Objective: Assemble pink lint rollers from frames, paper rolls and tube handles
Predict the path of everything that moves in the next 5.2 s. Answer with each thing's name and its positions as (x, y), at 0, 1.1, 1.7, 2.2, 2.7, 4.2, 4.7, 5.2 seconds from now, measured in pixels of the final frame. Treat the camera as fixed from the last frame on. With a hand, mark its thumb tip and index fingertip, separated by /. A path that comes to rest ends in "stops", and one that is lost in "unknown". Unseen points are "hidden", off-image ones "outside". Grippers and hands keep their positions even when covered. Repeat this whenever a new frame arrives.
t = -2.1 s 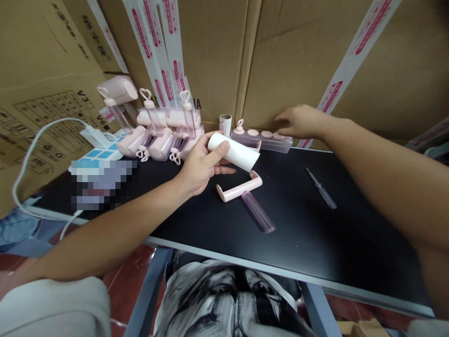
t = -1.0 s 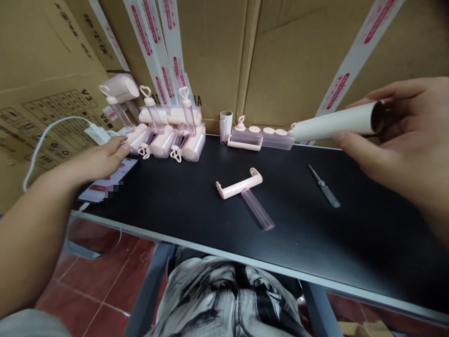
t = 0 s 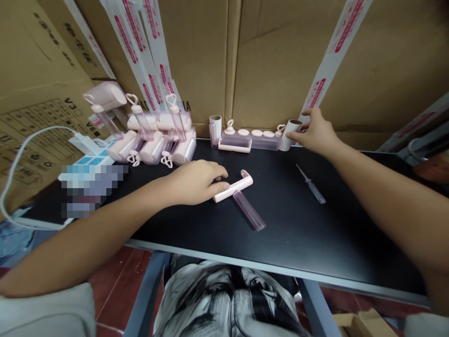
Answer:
pink roller frame: (234, 188) (209, 173) (229, 198) (230, 196) (226, 193) (252, 192) (238, 182) (239, 191)
translucent pink tube handle: (250, 211) (233, 177) hidden hidden hidden hidden hidden hidden
small clear-handled screwdriver: (311, 184) (287, 173) (255, 201) (252, 198) (247, 199) (266, 190) (263, 195) (259, 193)
left hand: (227, 185)/(227, 181) (236, 159)/(231, 170) (242, 167)/(234, 176) (244, 167)/(237, 174) (237, 164)/(234, 171) (261, 200)/(249, 193) (237, 194)/(240, 184) (240, 204)/(244, 195)
right hand: (286, 134)/(301, 115) (289, 178)/(289, 182) (266, 203)/(260, 213) (262, 201)/(255, 208) (253, 203)/(247, 207) (245, 201)/(252, 199) (265, 202)/(271, 206) (267, 199)/(263, 205)

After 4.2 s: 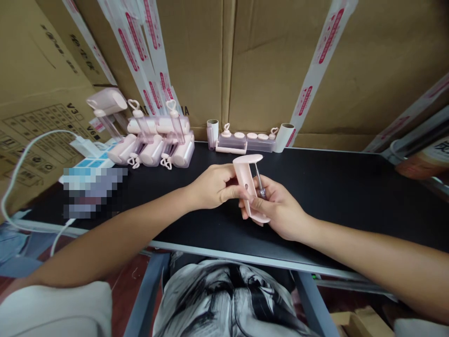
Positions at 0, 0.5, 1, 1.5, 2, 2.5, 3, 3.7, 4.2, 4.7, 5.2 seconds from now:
pink roller frame: (248, 189) (236, 181) (237, 189) (237, 195) (235, 206) (235, 208) (236, 207) (238, 207) (236, 186) (233, 183) (234, 182)
small clear-handled screwdriver: (261, 187) (259, 192) (255, 191) (255, 193) (253, 201) (253, 203) (253, 201) (254, 202) (256, 199) (255, 197) (251, 198)
left hand: (256, 195)/(246, 190) (235, 192)/(237, 183) (237, 201)/(241, 193) (238, 206)/(234, 203) (240, 214)/(229, 214) (237, 217)/(229, 216) (239, 216)/(230, 215) (241, 215)/(230, 215) (238, 202)/(240, 189) (236, 198)/(236, 183) (238, 196)/(236, 181)
right hand: (242, 196)/(249, 196) (260, 198)/(266, 201) (262, 196)/(259, 202) (262, 197)/(258, 198) (261, 203)/(261, 207) (261, 206)/(259, 207) (261, 205)/(257, 207) (259, 207)/(256, 208) (263, 204)/(259, 208) (261, 203)/(257, 209) (256, 204)/(247, 203)

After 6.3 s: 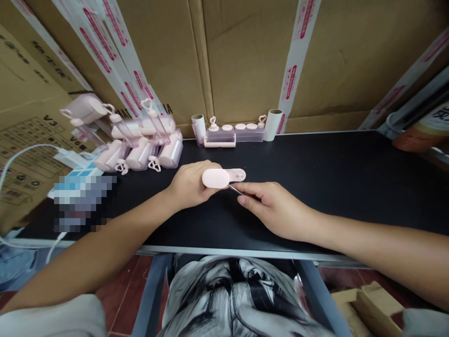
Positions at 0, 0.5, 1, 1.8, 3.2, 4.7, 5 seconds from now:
pink roller frame: (223, 177) (223, 177) (224, 177) (224, 178) (222, 177) (227, 190) (232, 187)
small clear-handled screwdriver: (239, 191) (237, 191) (236, 191) (236, 192) (235, 191) (248, 184) (253, 180)
left hand: (225, 184)/(221, 174) (224, 185)/(221, 173) (227, 186)/(223, 173) (225, 188)/(223, 174) (225, 184)/(221, 174) (234, 206)/(234, 195) (228, 184)/(220, 185)
right hand: (239, 198)/(225, 198) (238, 198)/(224, 199) (237, 197)/(220, 193) (238, 199)/(222, 197) (236, 195)/(232, 208) (228, 206)/(236, 202) (229, 201)/(236, 198)

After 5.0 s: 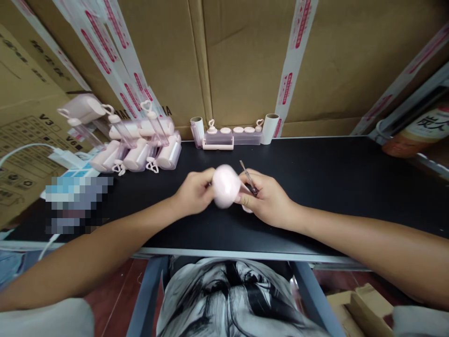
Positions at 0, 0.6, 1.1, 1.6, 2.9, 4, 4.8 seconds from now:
pink roller frame: (230, 189) (239, 178) (240, 188) (239, 187) (253, 149) (260, 144) (249, 145)
translucent pink tube handle: hidden (203, 158) (243, 127) (269, 135) (271, 134) (278, 131) (272, 134)
small clear-handled screwdriver: (250, 182) (249, 172) (249, 178) (249, 178) hidden hidden hidden
left hand: (226, 185)/(218, 187) (208, 149)/(200, 146) (243, 116)/(243, 112) (274, 126)/(271, 124) (242, 152)/(240, 152) (248, 146)/(251, 144) (239, 129)/(234, 134)
right hand: (228, 203)/(234, 200) (234, 188)/(245, 191) (241, 201)/(243, 193) (240, 199)/(246, 195) unknown

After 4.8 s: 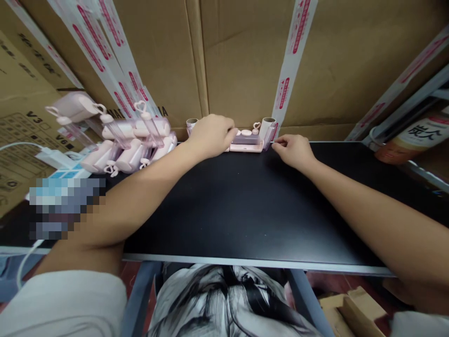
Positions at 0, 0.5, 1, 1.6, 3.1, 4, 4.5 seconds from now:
translucent pink tube handle: (271, 136) (271, 136) (271, 136) (271, 136) (270, 139) (274, 136) (258, 152)
pink heart-loop end cap: (256, 128) (256, 128) (256, 128) (256, 128) (256, 128) (254, 124) (218, 163)
left hand: (235, 133)/(230, 138) (223, 183)/(220, 164) (223, 185)/(217, 160) (222, 181)/(211, 163) (219, 179)/(211, 163) (255, 123)/(253, 125) (226, 163)/(217, 158)
right hand: (274, 145)/(273, 146) (239, 175)/(237, 175) (238, 172)/(234, 170) (229, 185)/(237, 164) (268, 141)/(271, 131) (268, 138)/(271, 138) (254, 155)/(255, 150)

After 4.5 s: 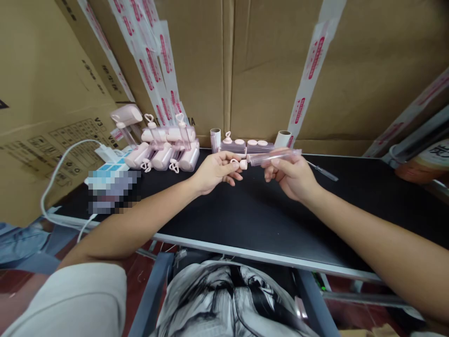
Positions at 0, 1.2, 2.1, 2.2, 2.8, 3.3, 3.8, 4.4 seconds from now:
pink roller frame: (261, 156) (261, 156) (261, 156) (261, 156) (261, 157) (266, 159) (265, 167) (264, 170)
translucent pink tube handle: (275, 157) (271, 178) (268, 188) (259, 188) (233, 174) stops
pink heart-loop end cap: (239, 164) (238, 179) (236, 188) (232, 188) hidden hidden hidden hidden
left hand: (246, 164)/(238, 160) (244, 185)/(247, 180) (237, 193)/(240, 193) (238, 197)/(237, 194) (224, 179)/(221, 174) (224, 180)/(223, 174) stops
right hand: (272, 158)/(272, 156) (260, 179)/(252, 173) (252, 191)/(245, 185) (246, 192)/(240, 186) (272, 161)/(269, 158) (277, 161)/(274, 158) (275, 163)/(272, 160) (265, 148)/(263, 142)

